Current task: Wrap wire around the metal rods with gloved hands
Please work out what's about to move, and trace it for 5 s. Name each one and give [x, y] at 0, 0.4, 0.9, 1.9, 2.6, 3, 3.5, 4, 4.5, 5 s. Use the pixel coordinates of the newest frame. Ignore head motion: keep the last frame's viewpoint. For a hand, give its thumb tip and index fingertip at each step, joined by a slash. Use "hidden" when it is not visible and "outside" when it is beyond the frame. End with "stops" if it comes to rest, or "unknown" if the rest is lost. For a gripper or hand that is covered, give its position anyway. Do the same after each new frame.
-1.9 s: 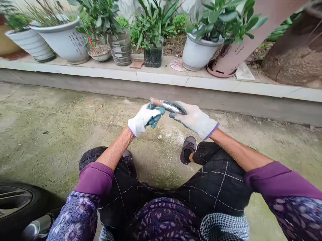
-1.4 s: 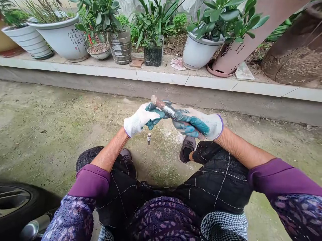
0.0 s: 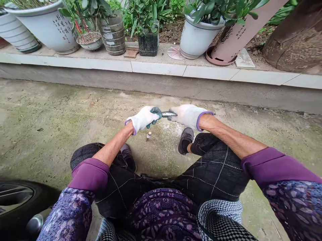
thick rod wound with silver wire: [170, 114] [169, 99] [165, 102] [170, 121] [166, 103] [164, 100] [169, 106] [171, 120] [170, 102] [164, 101]
slim tapered rod with a small wire band: [148, 137] [156, 129] [145, 135] [148, 135] [155, 134] [147, 134] [150, 129] [150, 137] [153, 128] [148, 136]
left hand: [160, 119]/[161, 118] [162, 108]/[163, 107] [162, 103]/[158, 102] [159, 123]/[161, 121] [160, 107]/[160, 105] [160, 101]/[155, 102] [158, 108]/[155, 108] [160, 123]/[161, 121] [161, 108]/[161, 107] [159, 101]/[157, 101]
right hand: [170, 119]/[173, 118] [168, 106]/[171, 105] [162, 110]/[164, 107] [172, 126]/[176, 126] [163, 109]/[167, 110] [161, 108]/[162, 101] [167, 106]/[165, 111] [170, 123]/[175, 121] [167, 109]/[169, 107] [158, 109]/[161, 106]

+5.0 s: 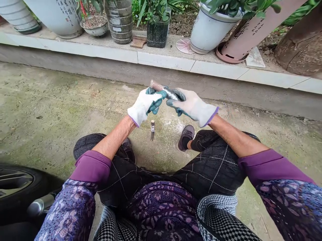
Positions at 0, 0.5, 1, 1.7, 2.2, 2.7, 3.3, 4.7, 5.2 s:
thick rod wound with silver wire: [172, 94] [178, 97] [176, 122] [179, 96] [178, 115] [179, 114] [179, 97] [180, 96] [180, 112]
slim tapered rod with a small wire band: [152, 129] [157, 115] [152, 127] [161, 124] [157, 127] [154, 129] [166, 118] [154, 127] [153, 131]
left hand: [167, 94]/[165, 94] [168, 98]/[163, 96] [162, 114]/[165, 114] [169, 104]/[170, 104] [166, 114]/[169, 114] [168, 118]/[169, 118] [170, 108]/[171, 109] [168, 109]/[171, 109] [165, 116]/[166, 113]
right hand: [166, 103]/[168, 99] [172, 99]/[171, 101] [177, 129]/[179, 127] [175, 103]/[177, 103] [178, 123]/[179, 122] [177, 121]/[182, 119] [174, 104]/[176, 104] [176, 101]/[178, 101] [172, 109]/[173, 116]

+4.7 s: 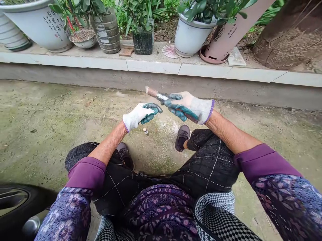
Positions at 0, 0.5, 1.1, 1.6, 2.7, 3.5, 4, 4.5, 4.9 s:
thick rod wound with silver wire: [167, 100] [168, 114] [163, 101] [160, 100] [165, 109] [153, 121] [152, 122] [151, 120] [157, 118]
slim tapered rod with a small wire band: [146, 131] [146, 135] [150, 135] [145, 137] [141, 134] hidden hidden hidden [167, 142]
left hand: [158, 113]/[161, 112] [155, 120]/[157, 116] [159, 97]/[155, 102] [157, 95]/[153, 98] [158, 116]/[158, 116] [160, 105]/[155, 107] [159, 105]/[157, 105] [162, 112]/[158, 112] [165, 117]/[162, 116]
right hand: [164, 105]/[166, 104] [161, 113]/[162, 119] [161, 107]/[162, 106] [158, 108]/[160, 102] [167, 114]/[171, 113] [160, 107]/[157, 103] [150, 122]/[154, 120] unknown

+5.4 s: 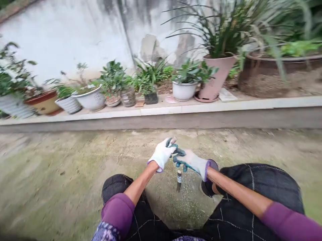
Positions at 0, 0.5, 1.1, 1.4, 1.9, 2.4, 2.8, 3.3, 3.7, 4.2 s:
thick rod wound with silver wire: [166, 150] [173, 152] [159, 143] [151, 144] [149, 139] [152, 142] [158, 152] [152, 140] [152, 152] [167, 166]
slim tapered rod with a small wire band: [179, 180] [179, 173] [179, 163] [178, 163] [177, 163] [177, 168] [181, 157] [169, 167] [171, 172] [174, 178]
left hand: [176, 148]/[176, 144] [187, 151]/[185, 150] [171, 145]/[170, 143] [162, 145]/[162, 141] [159, 143]/[161, 135] [154, 142]/[153, 141] [157, 153]/[159, 153] [159, 143]/[159, 143] [155, 151]/[156, 151] [165, 169]/[167, 169]

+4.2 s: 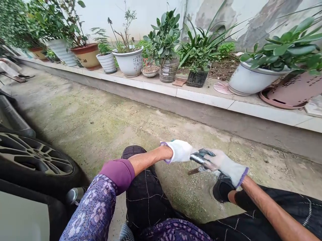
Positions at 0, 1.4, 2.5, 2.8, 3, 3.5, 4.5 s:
thick rod wound with silver wire: [192, 156] [163, 112] [158, 110] [156, 111] [173, 117] [196, 126] hidden
slim tapered rod with a small wire band: [197, 170] [201, 163] [214, 168] [232, 156] [233, 155] [202, 145] [203, 156]
left hand: [190, 158]/[190, 158] [175, 111]/[171, 107] [169, 110]/[166, 107] [168, 112]/[164, 109] [181, 123]/[180, 120] [204, 133]/[205, 131] unknown
right hand: [200, 155]/[197, 158] [207, 145]/[204, 144] [230, 139]/[227, 140] [243, 140]/[243, 141] [234, 132]/[230, 129] [205, 133]/[204, 138] [205, 138]/[201, 141]

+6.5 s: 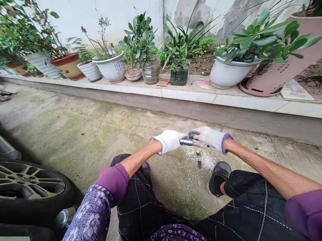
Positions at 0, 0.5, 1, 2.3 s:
thick rod wound with silver wire: [181, 141] [168, 129] [180, 147] [176, 146]
slim tapered rod with a small wire band: [199, 158] [176, 152] [204, 157] [193, 146]
left hand: [181, 144]/[183, 143] [169, 131]/[170, 131] [177, 151]/[177, 151] [173, 147]/[175, 146]
right hand: [192, 138]/[193, 141] [180, 138]/[179, 142] [190, 138]/[189, 141] [186, 139]/[187, 143]

